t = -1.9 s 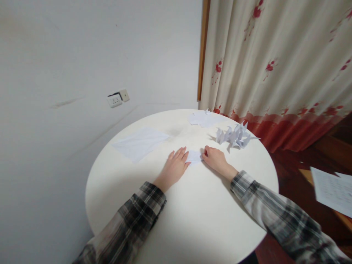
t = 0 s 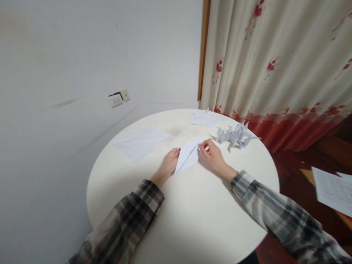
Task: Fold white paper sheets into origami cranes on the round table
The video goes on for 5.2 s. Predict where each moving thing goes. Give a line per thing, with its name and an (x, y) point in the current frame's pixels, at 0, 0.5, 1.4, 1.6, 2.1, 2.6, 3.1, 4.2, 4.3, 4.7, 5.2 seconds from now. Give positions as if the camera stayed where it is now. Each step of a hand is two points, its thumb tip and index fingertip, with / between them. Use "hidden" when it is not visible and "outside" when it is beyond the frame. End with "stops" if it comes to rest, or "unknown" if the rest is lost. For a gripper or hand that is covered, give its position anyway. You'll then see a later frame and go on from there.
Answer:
partly folded white paper: (188, 155) (187, 165) (189, 165) (193, 167) (192, 163) stops
left hand: (185, 154)/(186, 151) (186, 161)/(190, 159) (188, 155)/(190, 157) (192, 166)/(194, 166) (188, 167)/(193, 163) (188, 168)/(195, 160) (188, 168)/(193, 159) (189, 168)/(193, 163) stops
right hand: (201, 148)/(201, 148) (197, 154)/(195, 154) (196, 158)/(194, 161) (197, 158)/(195, 161) (199, 157)/(197, 154) (199, 156)/(194, 155) (201, 156)/(196, 158) (200, 158)/(195, 159) (199, 158)/(195, 159) (199, 159)/(194, 160) (198, 158)/(194, 158)

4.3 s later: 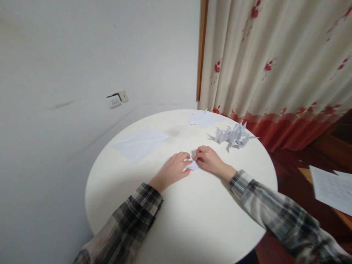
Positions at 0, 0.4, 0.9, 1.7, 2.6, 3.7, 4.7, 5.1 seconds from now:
partly folded white paper: (193, 165) (192, 165) (192, 164) (193, 162) (193, 163) (193, 162) (191, 157) (189, 160)
left hand: (189, 170)/(193, 164) (190, 170)/(194, 163) (191, 169)/(193, 164) (190, 169)/(193, 165) (191, 168)/(192, 164) (191, 168)/(193, 164) (189, 165)/(190, 160) (188, 163)/(189, 159)

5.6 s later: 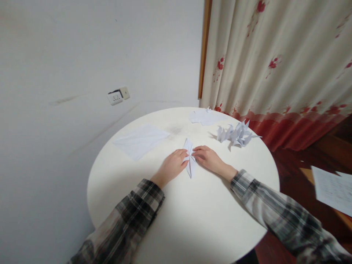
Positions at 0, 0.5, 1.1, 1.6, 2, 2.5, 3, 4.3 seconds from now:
left hand: (188, 160)/(189, 157) (185, 158)/(185, 156) (178, 153)/(180, 149) (177, 154)/(181, 145) (180, 155)/(182, 147) (182, 155)/(183, 153) (183, 155)/(185, 154) (187, 157)/(189, 158)

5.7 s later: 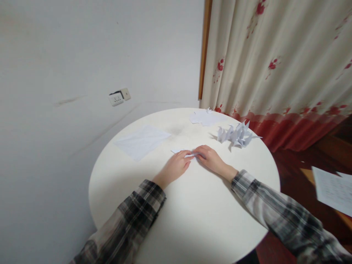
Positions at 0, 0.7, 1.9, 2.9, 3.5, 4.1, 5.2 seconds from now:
left hand: (189, 162)/(195, 158) (188, 159)/(191, 159) (187, 160)/(187, 158) (186, 159)/(189, 154) (186, 159)/(188, 160) (185, 160)/(189, 159) (186, 157)/(187, 157)

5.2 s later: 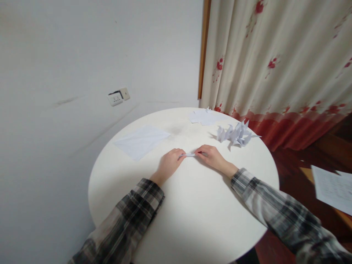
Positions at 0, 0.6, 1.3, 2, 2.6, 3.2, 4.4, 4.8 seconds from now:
partly folded white paper: (189, 155) (191, 157) (192, 157) (193, 158) (192, 158) (191, 161) stops
left hand: (185, 156)/(186, 156) (186, 155)/(187, 155) (187, 156)/(188, 156) (191, 164)/(193, 161) (185, 159)/(190, 160) (189, 160)/(190, 151) (193, 172)/(191, 152) (192, 181)/(191, 152)
right hand: (197, 154)/(194, 155) (198, 152)/(196, 152) (198, 152)/(197, 154) (198, 155)/(198, 155) (197, 156)/(200, 157) (194, 162)/(196, 159) (194, 167)/(188, 154) (195, 167)/(189, 154)

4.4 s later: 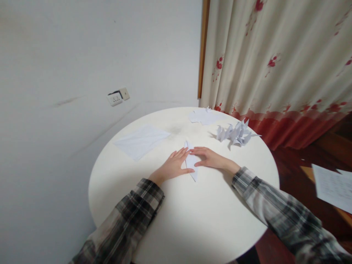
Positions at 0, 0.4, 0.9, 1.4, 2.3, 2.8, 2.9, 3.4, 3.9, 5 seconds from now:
left hand: (193, 172)/(191, 151) (192, 180)/(191, 152) (192, 170)/(191, 153) (191, 162)/(193, 161) (187, 156)/(187, 157) (190, 160)/(189, 162) (190, 159)/(189, 162) (189, 159)/(189, 158) (188, 158)/(188, 157) (187, 157)/(190, 155)
right hand: (195, 167)/(188, 154) (195, 167)/(189, 154) (194, 159)/(188, 154) (195, 153)/(190, 154) (194, 159)/(193, 158) (195, 157)/(198, 160) (195, 158)/(197, 159) (195, 159)/(192, 152) (196, 159)/(193, 146) (196, 155)/(190, 154)

